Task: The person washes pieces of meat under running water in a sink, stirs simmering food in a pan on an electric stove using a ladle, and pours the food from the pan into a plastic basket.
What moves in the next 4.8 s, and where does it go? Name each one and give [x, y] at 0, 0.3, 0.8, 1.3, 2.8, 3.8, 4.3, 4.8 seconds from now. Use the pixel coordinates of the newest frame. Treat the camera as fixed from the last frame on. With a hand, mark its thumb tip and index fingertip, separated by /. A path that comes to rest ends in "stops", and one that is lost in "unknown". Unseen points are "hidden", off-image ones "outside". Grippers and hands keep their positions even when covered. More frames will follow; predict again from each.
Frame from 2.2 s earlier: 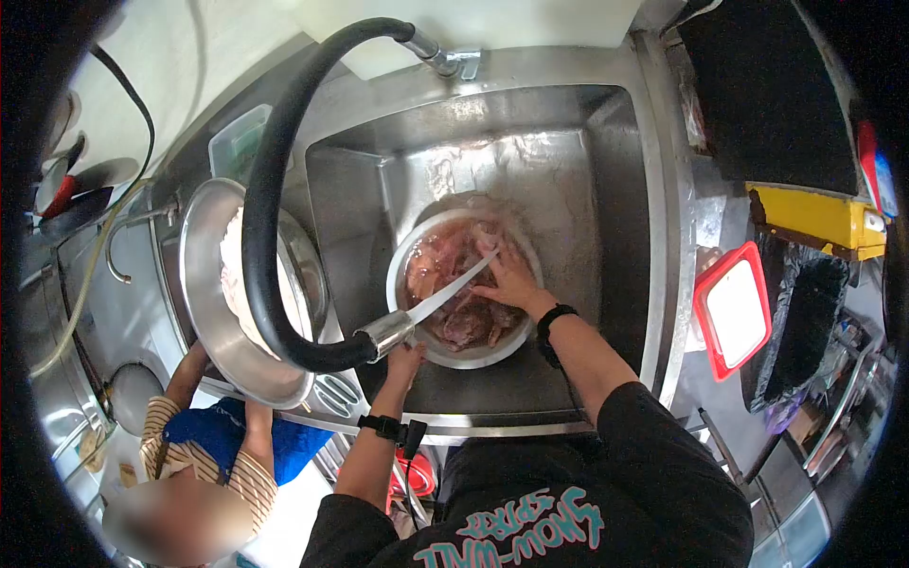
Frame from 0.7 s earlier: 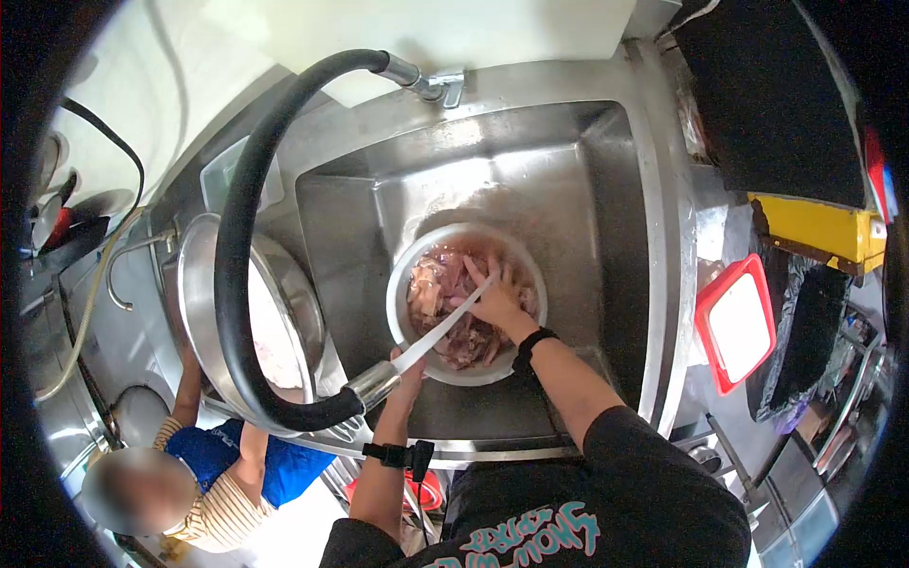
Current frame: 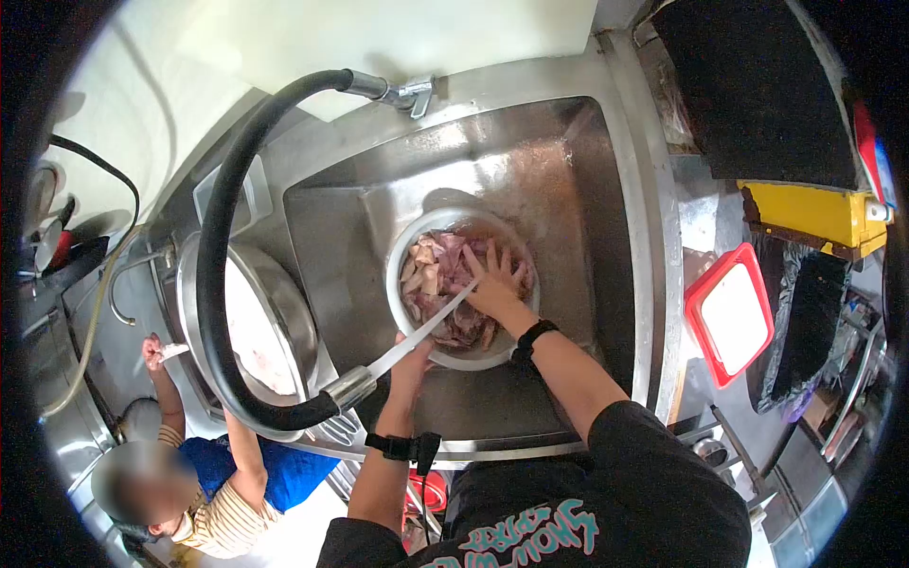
white plastic bowl of meat: [463, 290] [467, 285] [490, 296] [501, 292] [456, 310] [456, 299] [465, 305] [465, 305]
left hand: [430, 339]/[423, 330] [445, 345]/[436, 328] [487, 360]/[470, 336] [521, 360]/[506, 347] [421, 328]/[423, 313] [365, 408]/[370, 394] [370, 429]/[374, 415] [361, 436]/[365, 420]
right hand: [458, 289]/[469, 246] [463, 283]/[483, 242] [480, 287]/[504, 256] [502, 287]/[512, 257] [501, 297]/[508, 280] [510, 289]/[524, 282] [523, 284]/[527, 276] [451, 299]/[446, 290]

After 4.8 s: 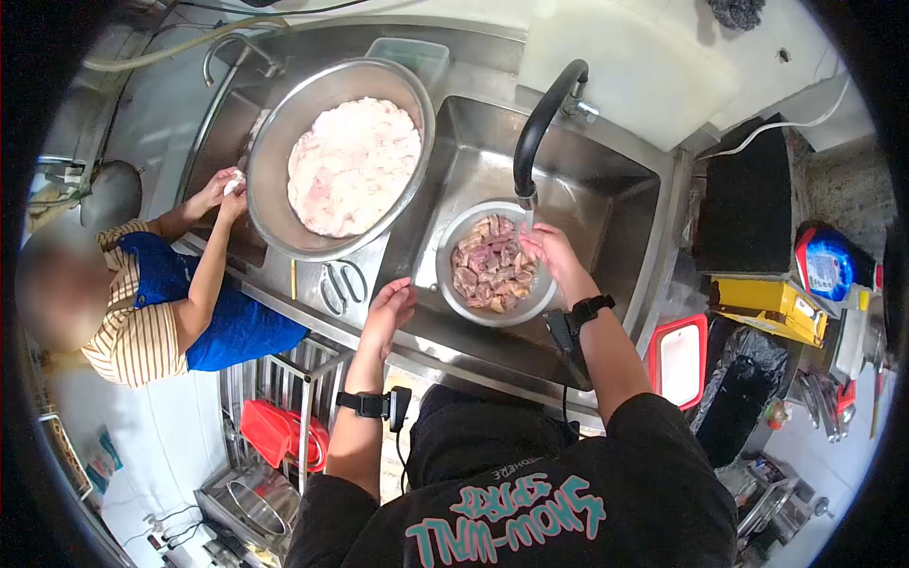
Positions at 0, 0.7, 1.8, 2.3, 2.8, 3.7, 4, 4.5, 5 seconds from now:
piece of raw meat: hidden hidden [514, 254] [517, 257] [490, 256] [489, 252] [488, 253] [485, 254] [486, 244]
left hand: [403, 290]/[409, 281] [385, 305]/[390, 297] [378, 313]/[384, 305] [401, 293]/[407, 286] [481, 246]/[492, 246] [489, 267]/[492, 247] [489, 262]/[492, 246] [476, 253]/[484, 240] [492, 246]/[492, 233]
right hand: [529, 230]/[525, 225] [508, 266]/[513, 257] [514, 256]/[510, 249] [519, 244]/[515, 246] [507, 256]/[501, 259] [503, 267]/[503, 260] [508, 269]/[502, 261] [500, 263]/[506, 252] [502, 248]/[504, 244]

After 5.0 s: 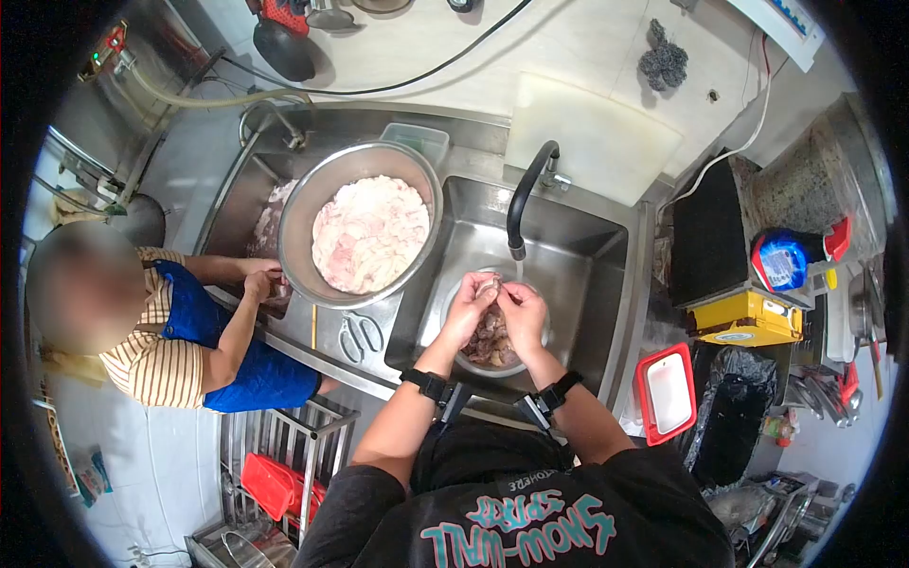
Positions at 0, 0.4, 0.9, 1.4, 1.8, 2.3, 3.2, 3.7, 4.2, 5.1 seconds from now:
left hand: [493, 289]/[493, 279] [479, 278]/[484, 271] [484, 279]/[485, 270] [486, 279]/[490, 272] [463, 267]/[478, 263] [476, 270]/[487, 267] [485, 267]/[491, 258] [494, 275]/[494, 264] [474, 271]/[469, 261] [487, 285]/[492, 280]
right hand: [501, 291]/[502, 288] [498, 299]/[498, 294] [496, 286]/[498, 278] [495, 293]/[500, 286] [497, 304]/[503, 299] [504, 295]/[501, 283] [501, 306]/[507, 301] [505, 315]/[509, 309] [555, 320]/[551, 320] [701, 344]/[694, 343]

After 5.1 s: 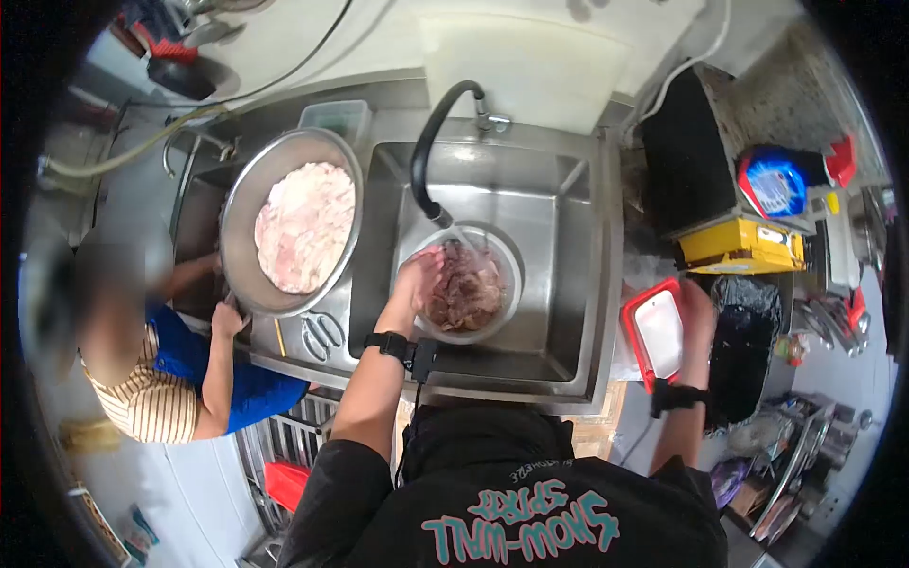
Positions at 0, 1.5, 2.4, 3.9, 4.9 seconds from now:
left hand: [430, 256]/[436, 248] [372, 308]/[378, 302] [444, 245]/[452, 242] [436, 263]/[439, 255] [374, 309]/[377, 300]
right hand: [689, 286]/[681, 284] [433, 280]/[427, 272] [475, 256]/[470, 258] [505, 267]/[502, 256] [437, 297]/[435, 286]

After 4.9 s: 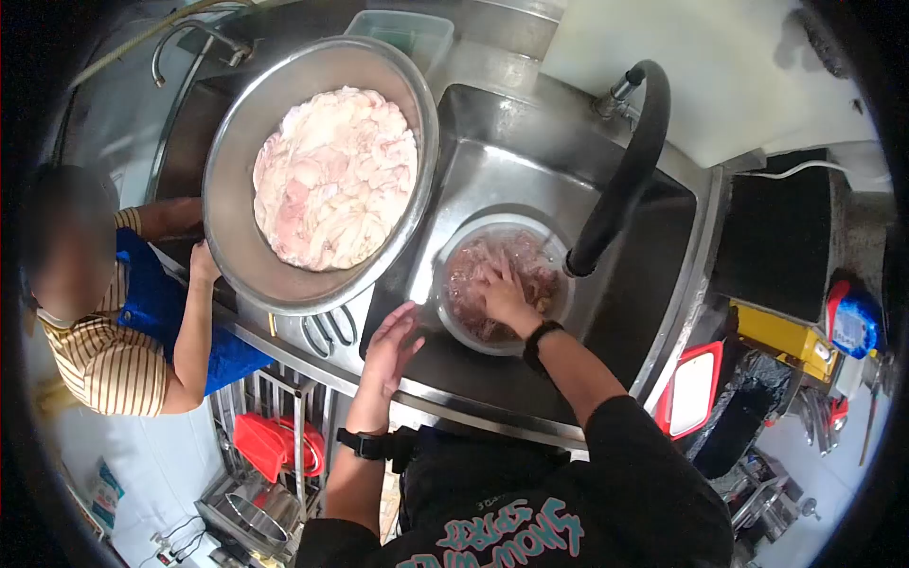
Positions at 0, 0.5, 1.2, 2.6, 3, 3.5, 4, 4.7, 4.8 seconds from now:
white plastic bowl of meat: [504, 284] [504, 284] [506, 284] [358, 486] [299, 467] [285, 415] [264, 422] [259, 439] [259, 439]
left hand: [408, 319]/[412, 303] [430, 308]/[434, 290] [444, 265]/[451, 269] [291, 511]/[294, 499] [275, 489]/[279, 481] [273, 444]/[272, 439] [261, 451]/[260, 447] [400, 548]/[404, 543] [401, 556]/[407, 549]
right hand: [479, 299]/[477, 282] [641, 143]/[629, 137] [683, 110]/[663, 101] [416, 476]/[406, 463] [297, 440]/[296, 431] [284, 378]/[283, 372] [257, 387]/[259, 381] [261, 467]/[262, 463] [269, 498]/[270, 494]

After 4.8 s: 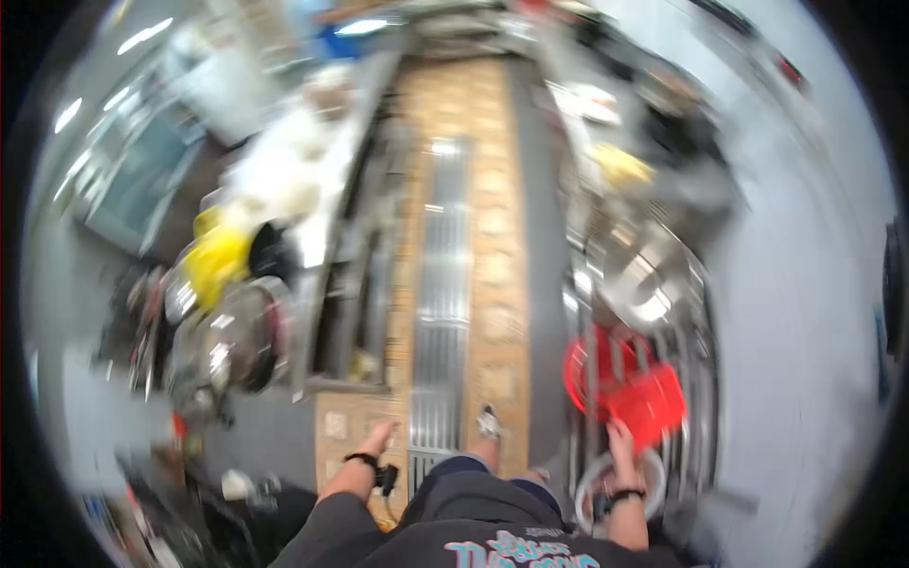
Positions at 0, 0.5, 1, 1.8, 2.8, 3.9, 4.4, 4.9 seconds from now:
left hand: [395, 422]/[397, 421] [345, 405]/[353, 410] [356, 427]/[366, 427] [357, 195]/[362, 205] [268, 144]/[276, 150] unknown
right hand: [610, 425]/[611, 418] [564, 380]/[563, 376] [533, 305]/[533, 304] [512, 192]/[519, 195] [315, 124]/[321, 121] unknown

